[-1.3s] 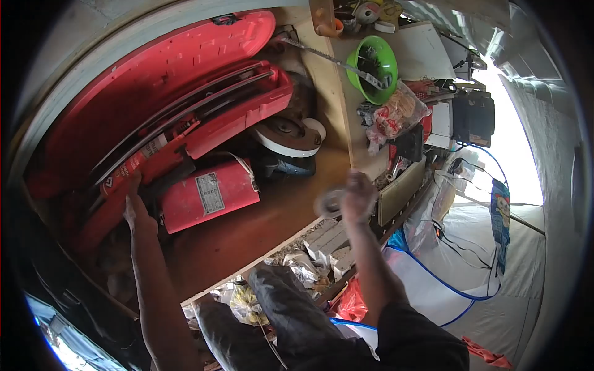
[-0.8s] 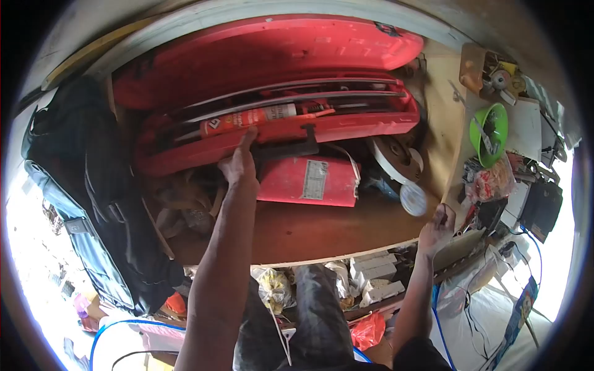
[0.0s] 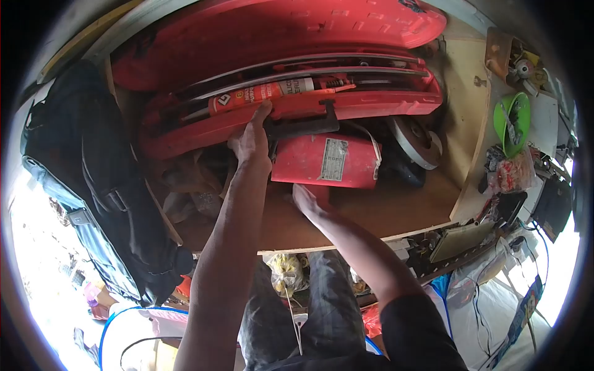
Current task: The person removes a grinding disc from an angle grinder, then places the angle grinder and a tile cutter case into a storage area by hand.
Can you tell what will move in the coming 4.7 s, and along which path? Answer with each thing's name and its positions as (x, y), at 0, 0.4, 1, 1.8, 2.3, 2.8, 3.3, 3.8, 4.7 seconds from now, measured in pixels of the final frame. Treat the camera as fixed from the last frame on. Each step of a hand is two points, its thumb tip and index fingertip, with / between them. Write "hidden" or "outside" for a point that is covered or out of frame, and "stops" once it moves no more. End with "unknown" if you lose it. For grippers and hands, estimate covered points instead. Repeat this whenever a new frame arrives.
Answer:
red plastic tile cutter case: (283, 85) (309, 80) (329, 67) (292, 77) (253, 77) (246, 78) (242, 86) (244, 91) (253, 89)
round grinding disc: (396, 201) (367, 213) (462, 214) (470, 213) stops
left hand: (270, 104)/(244, 106) (268, 103)/(262, 111) (265, 105)/(266, 107) (263, 104)/(254, 108) (261, 111)/(241, 127) (255, 104)/(237, 112) (264, 117)/(234, 117) (266, 118)/(238, 119) (264, 121)/(232, 124)
right hand: (296, 185)/(301, 181) (381, 233)/(379, 229) (465, 222)/(457, 229) (293, 117)/(306, 111) (265, 109)/(292, 104) (271, 111)/(293, 106) (270, 114)/(293, 106) (270, 115)/(288, 112) (289, 107)/(280, 115)

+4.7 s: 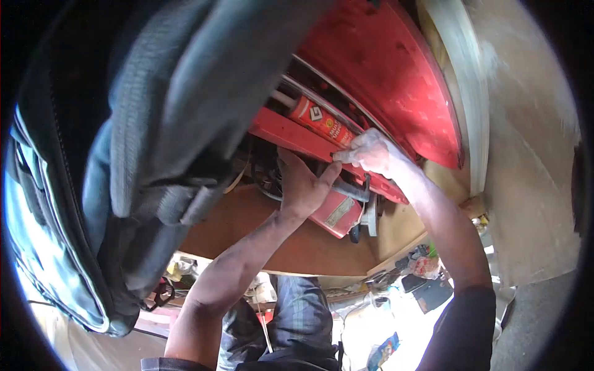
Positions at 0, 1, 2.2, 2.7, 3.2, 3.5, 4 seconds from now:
red plastic tile cutter case: (339, 121) (349, 121) (357, 116) (355, 120) (409, 169) (395, 160) (393, 155)
left hand: (336, 164)/(294, 132) (382, 220)/(375, 210) (376, 185)/(364, 168) (375, 223)/(368, 202) (435, 118)/(460, 108) (383, 60)/(405, 22) (357, 132)/(380, 72)
right hand: (349, 160)/(335, 158) (385, 181)/(374, 192) (388, 171)/(378, 182) (377, 171)/(366, 176) (375, 195)/(359, 193) (425, 189)/(416, 186) (421, 187)/(422, 191)

